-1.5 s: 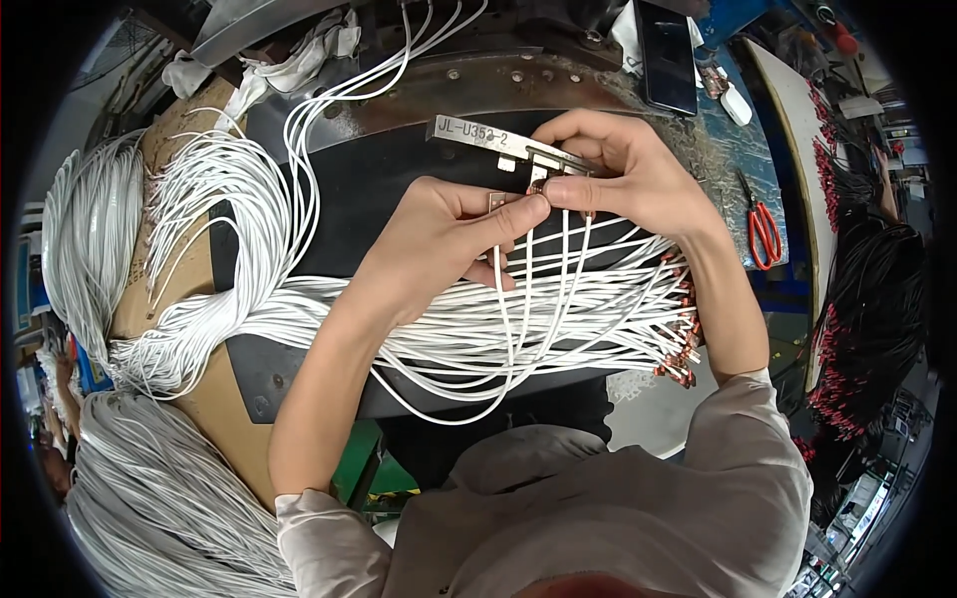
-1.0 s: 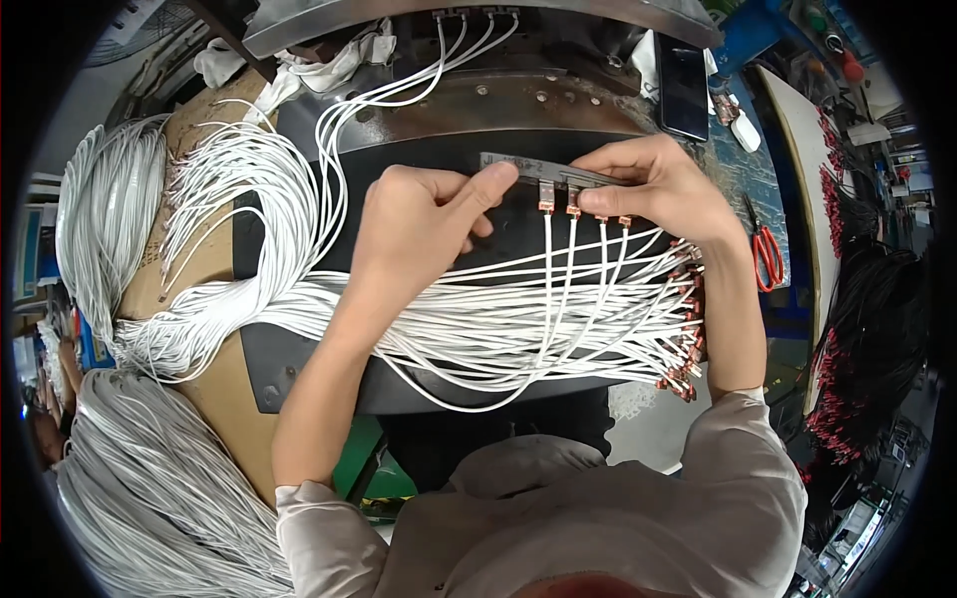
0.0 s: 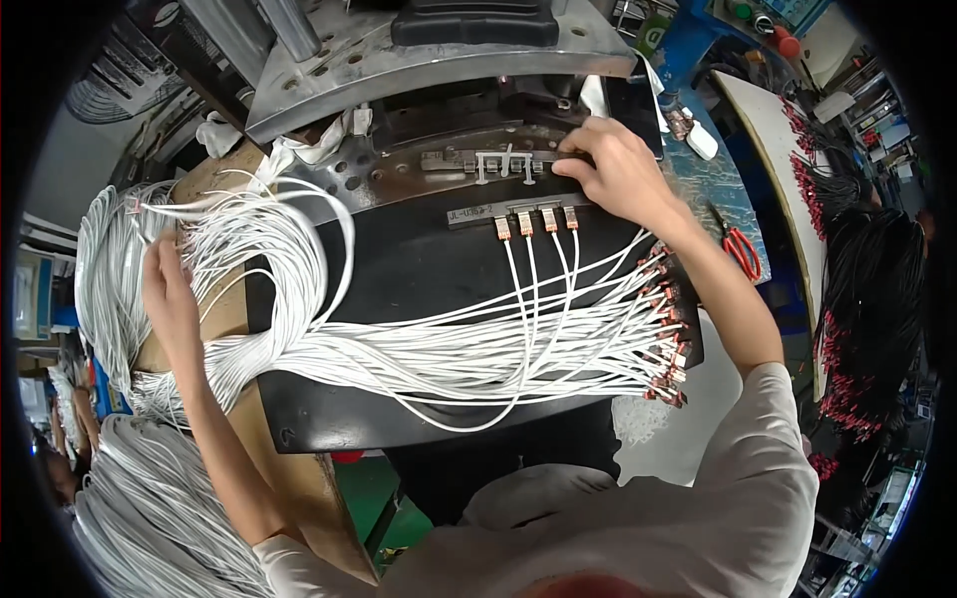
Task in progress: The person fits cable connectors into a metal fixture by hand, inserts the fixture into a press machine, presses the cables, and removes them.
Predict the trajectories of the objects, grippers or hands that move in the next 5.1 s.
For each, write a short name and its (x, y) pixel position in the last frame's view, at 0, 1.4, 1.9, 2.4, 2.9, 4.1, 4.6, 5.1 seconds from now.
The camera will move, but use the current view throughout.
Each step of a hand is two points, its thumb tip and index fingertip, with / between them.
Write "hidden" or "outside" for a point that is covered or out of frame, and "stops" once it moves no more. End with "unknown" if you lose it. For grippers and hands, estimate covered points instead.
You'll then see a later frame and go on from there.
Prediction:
set of four white cables: (538, 306) (454, 245) (452, 236) stops
left hand: (190, 243)/(192, 233) (484, 136)/(453, 146) (504, 405)/(495, 347) (389, 447)/(386, 431) (406, 466)/(419, 465) unknown
right hand: (560, 146)/(563, 125) (514, 79)/(508, 66) (615, 391)/(562, 341) (629, 408)/(605, 395) (576, 435)/(556, 422) (526, 289)/(502, 256) (530, 267)/(514, 239) (527, 229)/(519, 215)

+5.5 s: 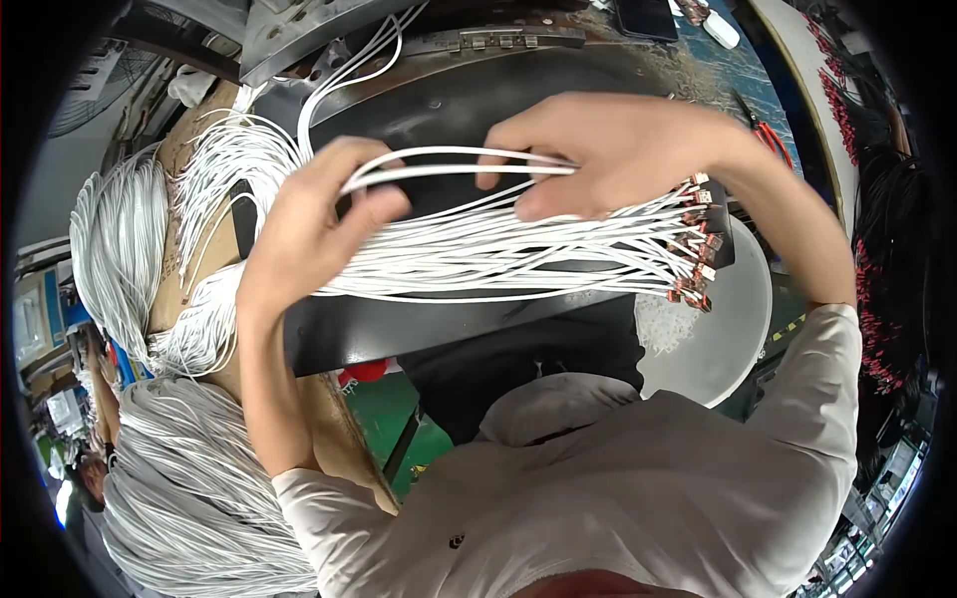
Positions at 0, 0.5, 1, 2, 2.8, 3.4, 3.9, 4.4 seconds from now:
metal fixture bar: (501, 39) (501, 39) (501, 39) (488, 47) (491, 57) (487, 66) (493, 88) (520, 81)
set of four white cables: (321, 97) (321, 97) (321, 97) (321, 97) (321, 97) (321, 97) (321, 97) (301, 108)
set of four white cables: (441, 160) (445, 78) (648, 121) (507, 228) (516, 222) (518, 218) (533, 223) (555, 190)
left hand: (408, 208)/(397, 182) (325, 138)/(336, 140) (673, 123)/(678, 151) (531, 123)/(530, 121) (508, 115)/(519, 127) (503, 107)/(516, 123) (502, 116)/(519, 143) (435, 33)/(429, 9)
right hand: (531, 203)/(532, 193) (566, 102)/(569, 121) (643, 48)/(614, 57) (525, 66)/(510, 76) (528, 99)/(516, 82) (528, 107)/(515, 85) (531, 121)/(514, 90) outside

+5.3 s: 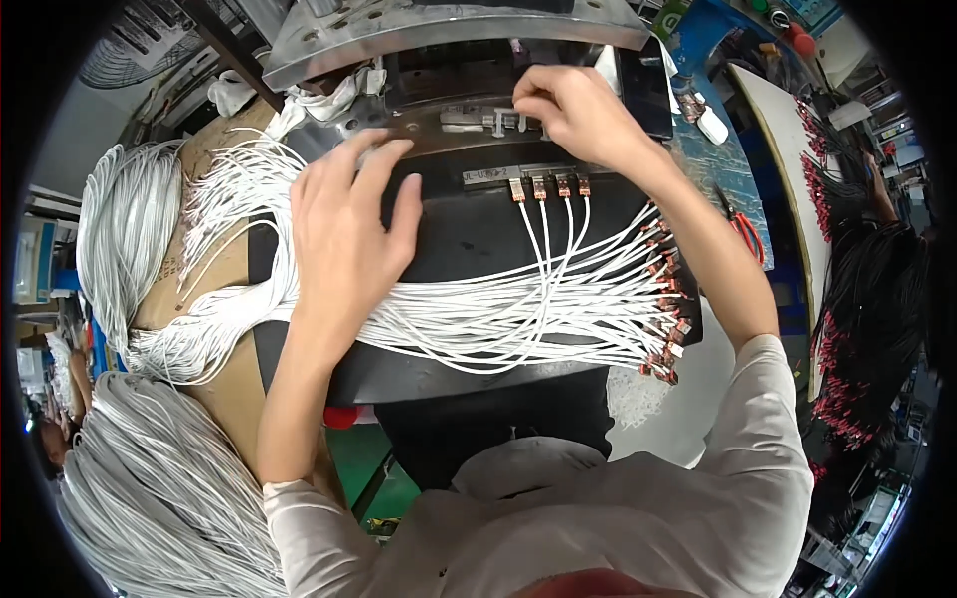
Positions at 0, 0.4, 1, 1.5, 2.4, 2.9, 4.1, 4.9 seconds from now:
metal fixture bar: (496, 118) (517, 125) stops
set of four white cables: (553, 269) (562, 242) (461, 196) (444, 219) (366, 156) stops
left hand: (375, 182)/(363, 152) (593, 271)/(568, 228) (502, 92)/(481, 102) (479, 128)/(452, 102) (390, 410)/(389, 396) (492, 317)/(500, 285) (430, 282)/(430, 262) (416, 240)/(416, 228)
right hand: (545, 116)/(546, 100) (604, 172)/(597, 159) (527, 32)/(532, 25) (522, 120)/(506, 96) (621, 370)/(583, 360) (566, 440)/(533, 399) (649, 273)/(618, 230) (583, 247)/(558, 216)

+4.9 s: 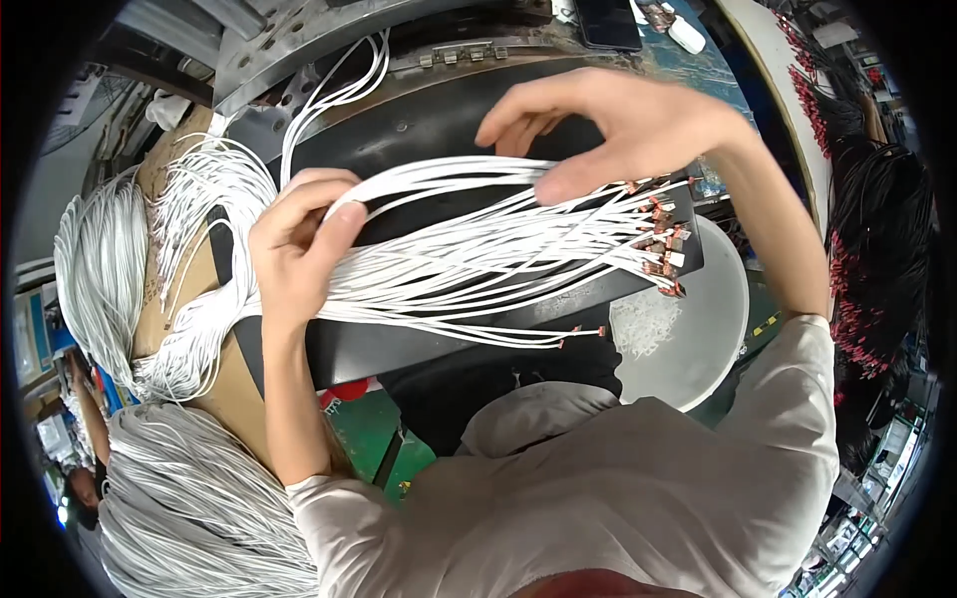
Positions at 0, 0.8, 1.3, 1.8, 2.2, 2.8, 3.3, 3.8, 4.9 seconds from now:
metal fixture bar: (467, 55) (467, 55) (467, 79) (456, 73) (464, 68) (460, 89) (478, 98) (500, 110) (487, 102)
set of four white cables: (441, 172) (593, 176) (467, 255) (474, 254) (478, 256) (486, 258) (502, 258) (539, 233) (521, 207)
left hand: (364, 202)/(362, 189) (644, 146)/(645, 165) (474, 147)/(486, 149) (495, 155)/(496, 151) (487, 149)/(488, 146) (477, 139)/(479, 147) (481, 168)/(478, 163) (449, 146)/(432, 131) (229, 174)/(195, 151)
right hand: (548, 174)/(516, 145) (625, 18)/(533, 49) (495, 91)/(504, 65) (493, 81)/(480, 101) (496, 83)/(486, 98) (492, 126)/(483, 106) (504, 130)/(491, 105) (505, 90)/(489, 65) (510, 56)/(508, 39)

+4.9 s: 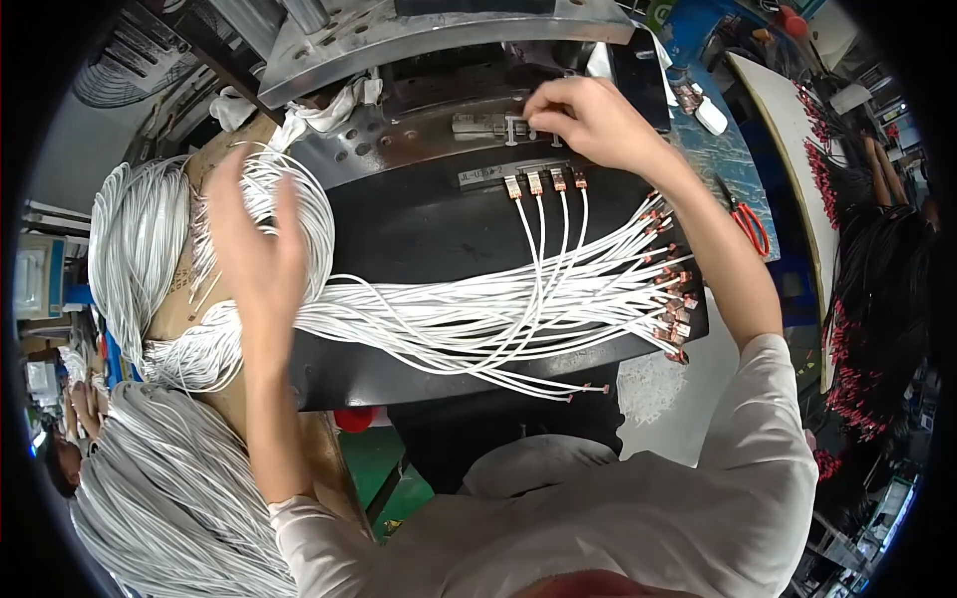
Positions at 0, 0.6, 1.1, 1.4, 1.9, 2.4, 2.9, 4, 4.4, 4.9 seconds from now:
metal fixture bar: (531, 169) (505, 169) hidden hidden hidden hidden hidden hidden hidden hidden
set of four white cables: (550, 269) (539, 288) (448, 210) (458, 209) (461, 200) (463, 199) (354, 152) stops
left hand: (292, 190)/(262, 159) (579, 245)/(547, 217) (481, 103)/(458, 110) (487, 104)/(460, 109) (488, 101)/(461, 104) (476, 67)/(439, 49) (404, 472)/(458, 440) (480, 447)/(472, 440) (492, 450)/(489, 444) (472, 444)/(472, 427)
right hand: (557, 129)/(556, 112) (568, 159)/(554, 147) (523, 31)/(517, 29) (522, 30)/(515, 27) (510, 29)/(505, 21) (496, 30)/(492, 25) (644, 474)/(608, 460) (612, 450)/(608, 447) (539, 493)/(543, 488) (520, 488)/(525, 486)

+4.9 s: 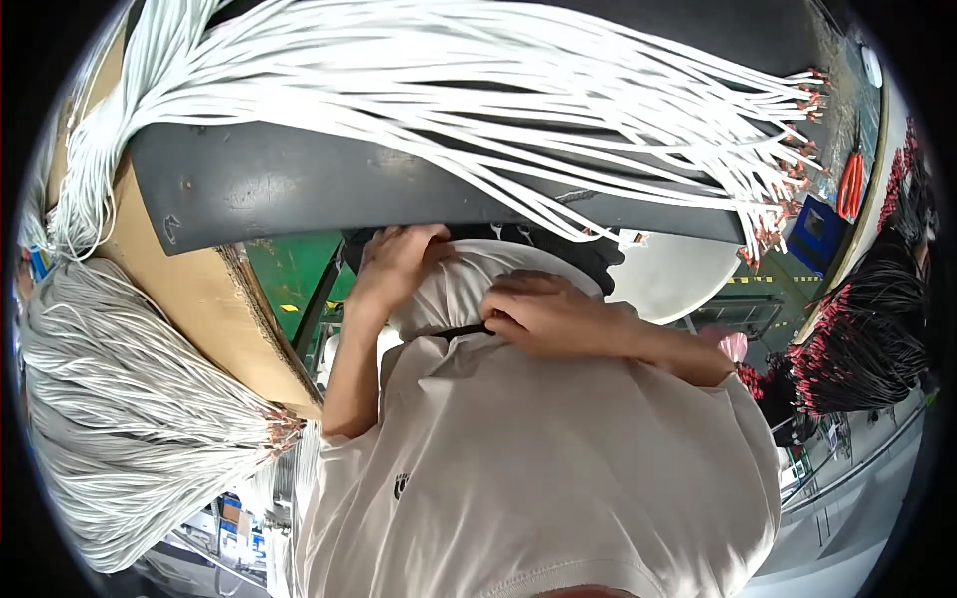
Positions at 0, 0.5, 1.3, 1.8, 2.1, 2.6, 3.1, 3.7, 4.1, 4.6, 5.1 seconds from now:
set of four white cables: hidden hidden outside outside hidden (784, 59) (593, 87) (610, 77) (612, 91) (625, 103) (652, 122)
left hand: (437, 247)/(440, 225) outside outside outside unknown
right hand: (497, 329)/(503, 326) (502, 157)/(467, 30) (676, 86)/outside (754, 69)/outside (828, 48)/(779, 6) unknown

